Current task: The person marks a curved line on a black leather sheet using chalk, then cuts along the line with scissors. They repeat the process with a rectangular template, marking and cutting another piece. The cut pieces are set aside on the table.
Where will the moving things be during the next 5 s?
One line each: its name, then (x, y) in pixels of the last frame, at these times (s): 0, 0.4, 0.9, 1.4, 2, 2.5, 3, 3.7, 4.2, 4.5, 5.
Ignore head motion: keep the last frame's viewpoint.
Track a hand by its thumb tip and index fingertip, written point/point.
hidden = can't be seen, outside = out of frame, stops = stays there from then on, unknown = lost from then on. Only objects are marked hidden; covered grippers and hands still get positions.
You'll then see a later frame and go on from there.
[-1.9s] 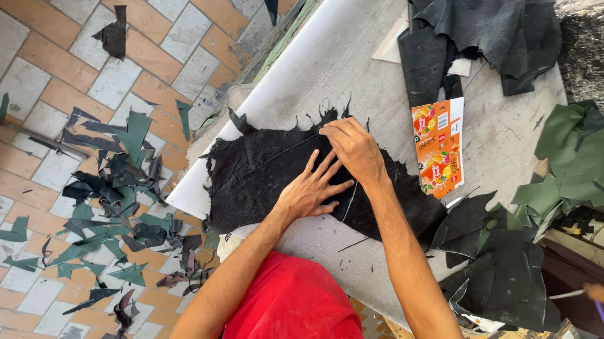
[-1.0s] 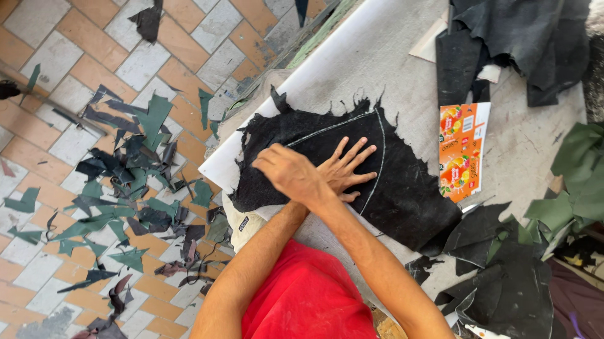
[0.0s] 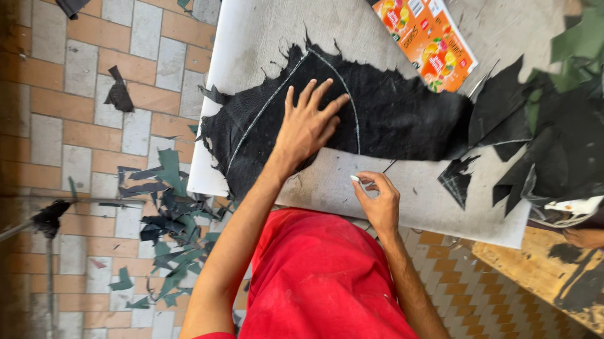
curved black leather template: (288, 118) (301, 107) (306, 110) (307, 112) (302, 110) (302, 113) (303, 111) (303, 112) (301, 112) stops
white chalk: (355, 178) (272, 170) (234, 162) (275, 169) (309, 166) (298, 176) (306, 170) (328, 155) (307, 163) (313, 155) (335, 153)
left hand: (333, 122)/(342, 98) (265, 136)/(281, 129) (271, 125)/(289, 125) (254, 144)/(288, 127) (284, 162)/(286, 128) (285, 169)/(284, 131) (286, 170)/(298, 137) (287, 170)/(301, 138) (287, 171)/(303, 139) (287, 172)/(303, 139) (285, 169)/(310, 141)
right hand: (354, 183)/(358, 173) (271, 173)/(269, 164) (235, 163)/(233, 154) (278, 175)/(275, 166) (305, 169)/(311, 161) (295, 174)/(300, 173) (304, 170)/(309, 166) (325, 161)/(327, 154) (311, 166)/(305, 153) (316, 157)/(313, 143) (331, 155)/(338, 137)

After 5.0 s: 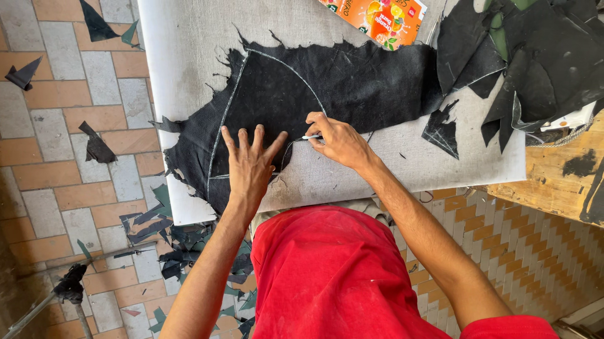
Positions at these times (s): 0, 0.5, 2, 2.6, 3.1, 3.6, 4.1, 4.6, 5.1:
large black leather sheet: (344, 87) (344, 87) (344, 87) (344, 87) (344, 87) (325, 97) (311, 109) (303, 98) (291, 102)
curved black leather template: (264, 104) (261, 105) (226, 111) (226, 111) (231, 107) outside outside stops
white chalk: (311, 137) (312, 138) (466, 106) (471, 98) (476, 92) stops
red-handled scissors: hidden hidden (399, 35) (399, 35) (399, 35) (399, 35) (391, 59) (391, 63) (405, 50)
left hand: (270, 167)/(284, 133) (260, 161)/(289, 137) (260, 145)/(250, 122) (228, 141)/(204, 126) (248, 134)/(227, 134) (382, 36)/outside (246, 197)/(235, 191) (259, 191)/(251, 184) (259, 184)/(249, 180)
right hand: (310, 140)/(310, 121) (313, 141)/(312, 121) (460, 110)/(469, 101) (420, 81)/(431, 78) (438, 69)/(441, 60) (408, 74)/(413, 64) (393, 78)/(404, 71) (382, 68)/(389, 81) (389, 70)/(396, 79)

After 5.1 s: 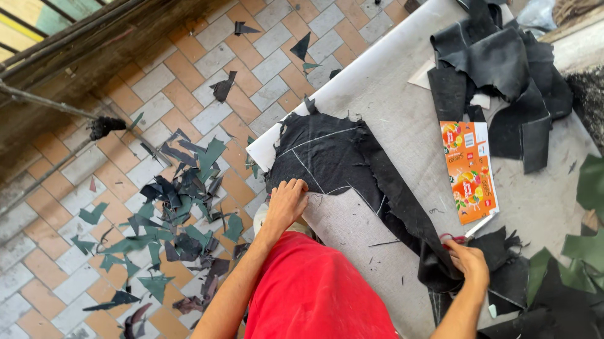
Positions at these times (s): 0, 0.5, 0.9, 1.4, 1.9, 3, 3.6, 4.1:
large black leather sheet: (377, 179) (373, 177) (375, 176) (375, 174) (377, 173) (378, 174) (383, 199) (383, 199)
red-handled scissors: (464, 236) (401, 223) (362, 229) (348, 216) (343, 214) (307, 166) (328, 228) (286, 198)
small triangular black leather scrap: hidden hidden hidden hidden hidden (281, 177) (171, 138) (221, 111)
left hand: (306, 198)/(305, 189) (305, 196)/(305, 182) (312, 201)/(310, 179) (314, 196)/(312, 189) (313, 196)/(311, 190) (302, 202)/(299, 197) (207, 150)/(200, 140) (266, 170)/(269, 161)
right hand: (446, 232)/(445, 243) (398, 251)/(400, 252) (366, 241)/(379, 253) (348, 227)/(360, 238) (345, 225)/(356, 239) (300, 179)/(318, 194) (330, 244)/(325, 263) (288, 212)/(267, 228)

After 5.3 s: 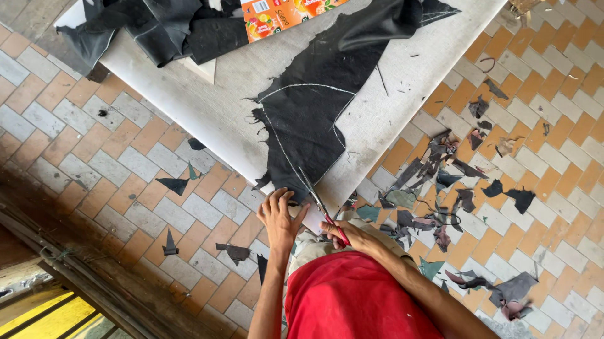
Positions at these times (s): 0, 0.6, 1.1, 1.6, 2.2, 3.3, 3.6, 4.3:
large black leather sheet: (321, 85) (318, 85) (319, 84) (318, 83) (324, 81) (328, 73) (330, 71) (332, 64)
red-handled scissors: (324, 209) (325, 214) (326, 213) (319, 203) (306, 190) (283, 144) (278, 137) (406, 139)
long ragged black leather strip: hidden hidden hidden hidden hidden (285, 173) (282, 179) (178, 289)
left hand: (308, 206)/(292, 192) (302, 204)/(298, 199) (303, 207)/(299, 201) (301, 207)/(299, 201) (298, 208)/(294, 203) (295, 211)/(289, 207) (291, 210)/(285, 207) (297, 204)/(280, 208)
right hand: (322, 224)/(333, 239) (321, 229)/(342, 242) (325, 230)/(345, 244) (321, 221)/(338, 235) (306, 199)/(319, 219) (282, 146)/(294, 174) (268, 142)/(285, 161) (417, 147)/(430, 161)

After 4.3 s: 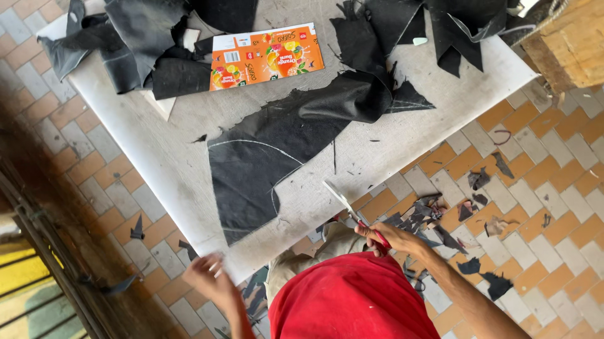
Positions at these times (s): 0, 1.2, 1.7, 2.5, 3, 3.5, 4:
large black leather sheet: (302, 122) (290, 133) (289, 134) (273, 128) (270, 130) (289, 129) (289, 129)
red-handled scissors: (355, 217) (324, 168) (298, 154) (274, 138) (257, 135) (244, 132) (334, 153)
fan-shaped black leather piece: hidden hidden hidden hidden hidden (241, 188) (242, 172)
long ragged black leather strip: (118, 285) (147, 257) stops
left hand: (219, 257)/(201, 257) (301, 175)/(296, 163) (298, 178)/(291, 166) (296, 176)/(289, 168) (295, 176)/(290, 168) (296, 174)/(287, 169) (240, 199)/(214, 210)
right hand: (360, 230)/(374, 246) (329, 183)/(354, 186) (306, 162)/(330, 168) (280, 149)/(302, 142) (266, 148)/(288, 132) (258, 146)/(276, 125) (343, 167)/(364, 166)

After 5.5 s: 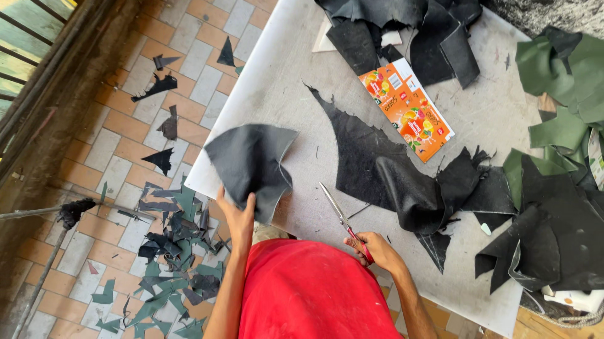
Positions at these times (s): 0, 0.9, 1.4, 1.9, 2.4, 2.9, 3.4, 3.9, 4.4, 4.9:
red-handled scissors: (345, 223) (330, 227) (316, 213) (312, 214) (306, 212) (297, 212) (285, 214) (276, 219) (272, 213) (269, 208)
fan-shaped black leather piece: (253, 162) (255, 163) (255, 164) (255, 165) (255, 163) (255, 159) (255, 159) (263, 157) (267, 159) (267, 163)
left hand: (255, 191)/(223, 179) (279, 218)/(275, 207) (278, 218)/(277, 210) (278, 220)/(276, 209) (275, 221)/(274, 212) (265, 220)/(263, 212) (248, 210)/(246, 202) (244, 207)/(246, 200) (241, 205)/(246, 198) (239, 204)/(244, 197)
right hand: (345, 241)/(356, 253) (331, 244)/(346, 257) (314, 228)/(332, 238) (312, 230)/(327, 244) (304, 226)/(318, 244) (295, 227)/(303, 246) (281, 230)/(283, 252) (268, 231)/(260, 253) (261, 222)/(252, 239) (258, 216)/(243, 237)

